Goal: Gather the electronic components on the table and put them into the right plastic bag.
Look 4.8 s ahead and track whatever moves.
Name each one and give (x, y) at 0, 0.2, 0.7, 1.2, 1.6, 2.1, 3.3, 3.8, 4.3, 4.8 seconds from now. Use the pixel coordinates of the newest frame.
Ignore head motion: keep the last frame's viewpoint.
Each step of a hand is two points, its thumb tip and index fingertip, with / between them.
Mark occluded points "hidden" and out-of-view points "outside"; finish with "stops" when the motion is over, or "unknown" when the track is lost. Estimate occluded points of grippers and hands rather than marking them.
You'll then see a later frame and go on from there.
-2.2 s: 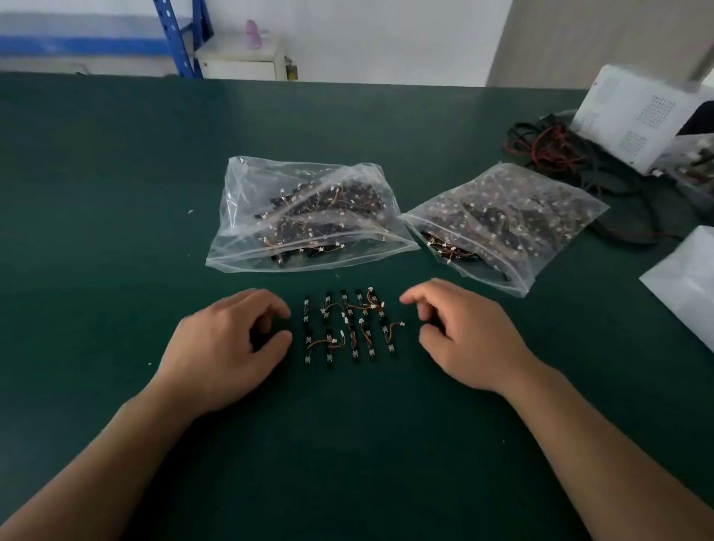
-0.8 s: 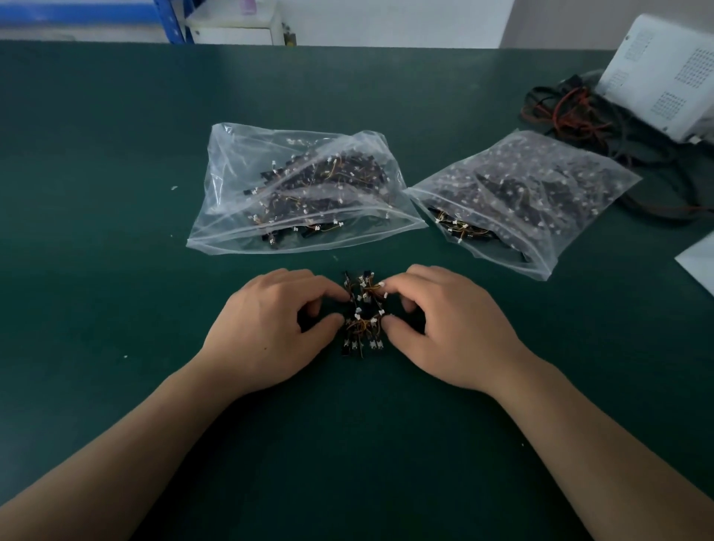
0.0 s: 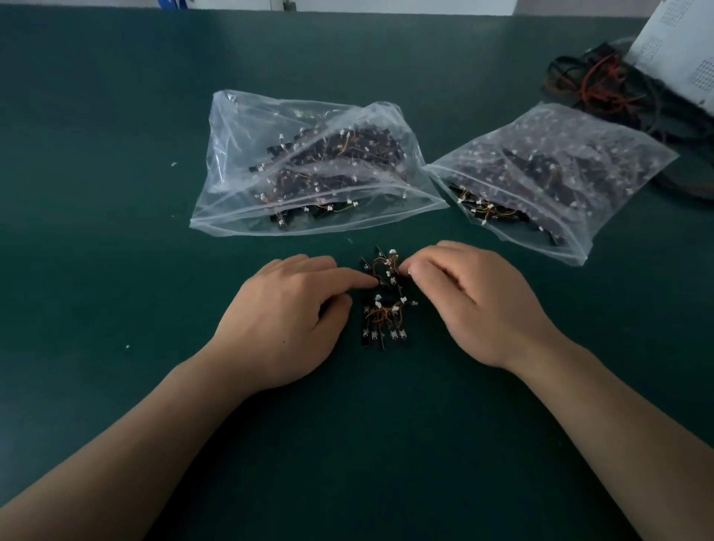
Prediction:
bunch of small black wired components: (385, 299) (383, 298) (383, 300) (386, 269) (392, 293) (384, 293) (379, 290) (455, 216) (505, 205) (490, 195)
fuller clear zip bag of components: (552, 178) (552, 178) (552, 178) (552, 178) (552, 178) (552, 178) (552, 178) (552, 178) (552, 178) (551, 163)
left hand: (341, 291)/(376, 279) (339, 294)/(377, 278) (343, 293)/(379, 272) (365, 327)/(402, 311) (352, 310)/(380, 299) (348, 310)/(362, 284) (355, 291)/(366, 284) (348, 292)/(358, 269) (348, 293)/(359, 276) (351, 294)/(359, 281)
right hand: (419, 260)/(404, 281) (377, 251)/(395, 277) (371, 263)/(391, 272) (389, 255)/(406, 264) (419, 265)/(436, 270) (361, 329)/(410, 268) (368, 303)/(378, 287) (454, 227)/(473, 220) (500, 219)/(523, 192) (527, 235)/(518, 216)

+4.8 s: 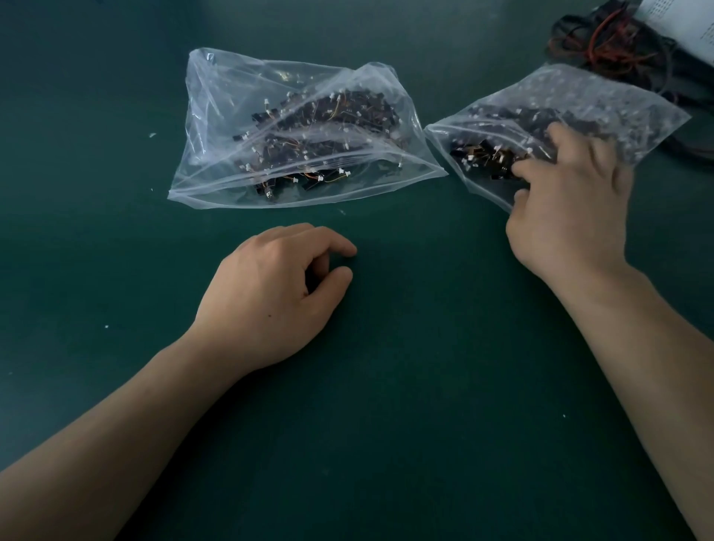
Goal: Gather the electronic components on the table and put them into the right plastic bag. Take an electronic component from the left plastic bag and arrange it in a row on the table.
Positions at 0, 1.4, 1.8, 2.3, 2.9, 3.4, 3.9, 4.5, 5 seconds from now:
bunch of small black wired components: (491, 161) (463, 173) (461, 170) hidden hidden hidden hidden hidden hidden
fuller clear zip bag of components: (558, 123) (555, 135) (552, 146) (556, 142) (553, 134) (564, 152) (569, 150) (564, 167) (564, 167)
left hand: (343, 268)/(352, 254) (343, 268)/(352, 256) (449, 270)/(461, 214) (466, 238)/(474, 208) (463, 241)/(454, 214) (463, 277)/(459, 237) (379, 274)/(389, 255) (341, 222)/(306, 175) (331, 221)/(310, 181)
right hand: (531, 203)/(521, 184) (482, 234)/(505, 178) (467, 216)/(466, 181) (474, 209)/(481, 162) (496, 157)/(526, 169) (519, 217)/(527, 208) (497, 212)/(504, 154) (401, 254)/(377, 255) (393, 252)/(371, 243)

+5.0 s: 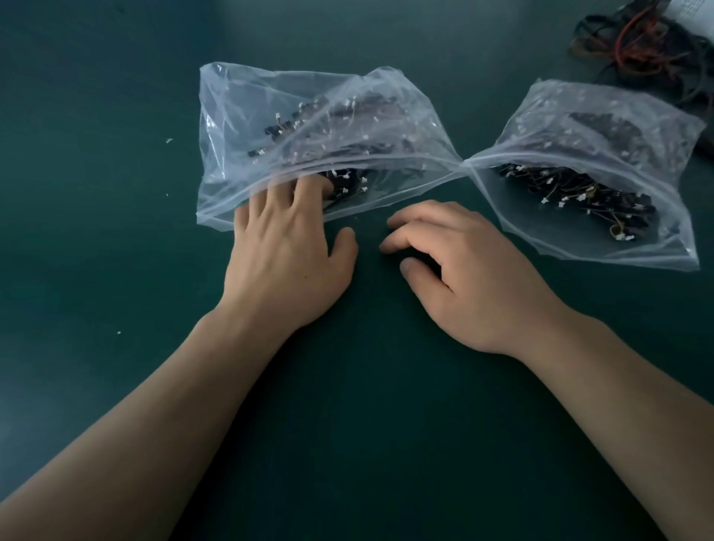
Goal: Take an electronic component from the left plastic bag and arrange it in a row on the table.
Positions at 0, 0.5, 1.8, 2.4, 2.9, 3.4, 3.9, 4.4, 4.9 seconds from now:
black strip component with orange wire: hidden hidden hidden hidden (380, 271) (395, 307) (389, 335) (382, 367) (381, 361)
left hand: (345, 227)/(324, 187) (362, 235)/(346, 176) (338, 284)/(350, 258) (335, 266)/(341, 279) (350, 266)/(348, 295) (380, 312)/(380, 311) (371, 343)/(372, 344) (367, 323)/(338, 350) (353, 283)/(361, 272)
right hand: (408, 260)/(385, 251) (404, 260)/(385, 246) (403, 257)/(388, 228) (406, 266)/(377, 239) (396, 282)/(384, 258) (404, 335)/(400, 331) (390, 363)/(385, 309) (393, 346)/(386, 284) (412, 317)/(397, 282)

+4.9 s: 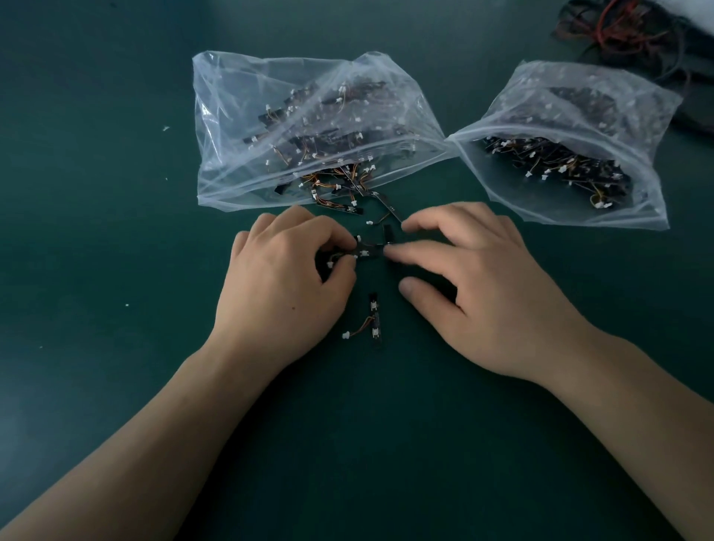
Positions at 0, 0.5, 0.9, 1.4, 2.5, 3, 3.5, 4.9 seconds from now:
black strip component with orange wire: (389, 240) (410, 255) (425, 270) (417, 309) (425, 310) (425, 310) (425, 310) (407, 313)
black strip component with orange wire: (364, 251) (358, 246) (352, 252) (349, 262) (351, 258) (440, 236) (465, 265) (418, 320)
black strip component with orange wire: hidden hidden hidden hidden hidden (323, 264) (328, 288) hidden
left hand: (347, 253)/(354, 243) (347, 247)/(347, 250) (350, 250)/(350, 247) (341, 264)/(360, 255) (348, 287)/(355, 264) (321, 275)/(338, 264) (313, 289)/(351, 272) (327, 302)/(336, 295)
right hand: (403, 282)/(389, 252) (404, 277)/(406, 227) (409, 282)/(422, 275) (434, 324)/(420, 318) (378, 286)/(367, 256) (454, 233)/(478, 267) (477, 264)/(459, 259) (414, 315)/(413, 299)

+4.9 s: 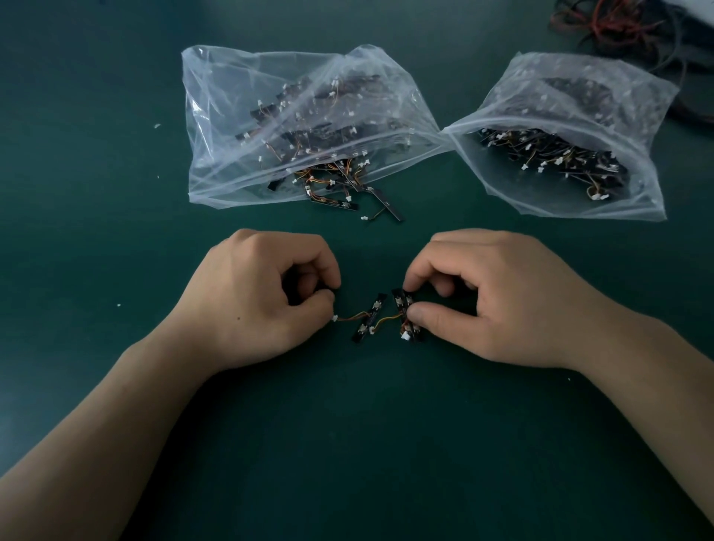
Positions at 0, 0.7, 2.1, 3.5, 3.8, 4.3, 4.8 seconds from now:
black strip component with orange wire: (369, 317) (367, 318) (326, 297) (333, 303) (333, 305) stops
black strip component with orange wire: (402, 309) (397, 310) (377, 303) (375, 312) stops
black strip component with orange wire: (414, 316) (410, 318) (399, 314) stops
black strip component with orange wire: (386, 205) (386, 205) (386, 205) (386, 205) (386, 205) (414, 221) (439, 245)
left hand: (322, 299)/(330, 292) (351, 337)/(379, 294) (352, 312)/(340, 314) (310, 277)/(332, 270) (314, 277)/(336, 278) (318, 267)/(337, 270) (315, 259)/(335, 263)
right hand: (409, 311)/(409, 294) (405, 314)/(409, 298) (398, 316)/(395, 296) (397, 338)/(393, 292) (404, 317)/(394, 271) (419, 247)/(403, 221) (428, 249)/(442, 254)

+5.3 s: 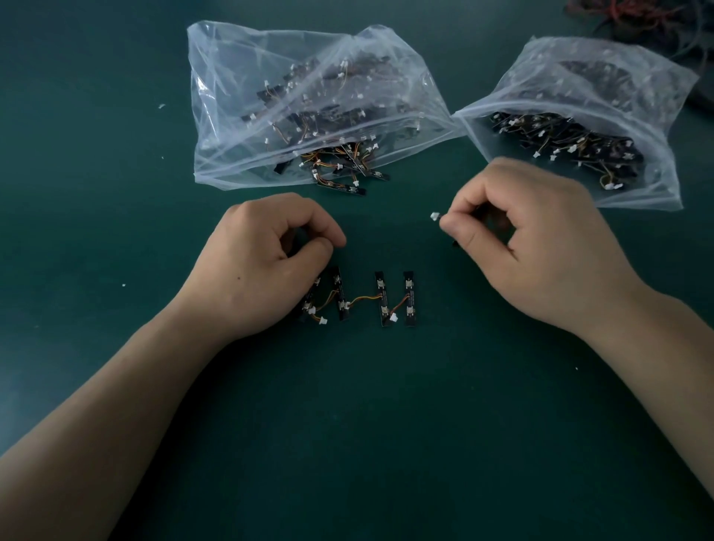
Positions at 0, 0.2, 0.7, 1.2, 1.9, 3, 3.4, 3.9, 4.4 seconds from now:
black strip component with orange wire: (455, 220) (456, 258) (451, 284) (451, 282) (448, 278) (438, 277) stops
left hand: (321, 243)/(339, 246) (322, 243)/(340, 249) (331, 240)/(346, 258) (333, 242)/(348, 261) (329, 240)/(339, 258) (310, 266)/(349, 246) (310, 265)/(348, 252) (315, 275)/(355, 262) (316, 271)/(352, 245)
right hand: (447, 216)/(457, 223) (436, 261)/(444, 257) (456, 294)/(429, 268) (475, 300)/(422, 270) (438, 287)/(444, 291) (425, 288)/(423, 287) stops

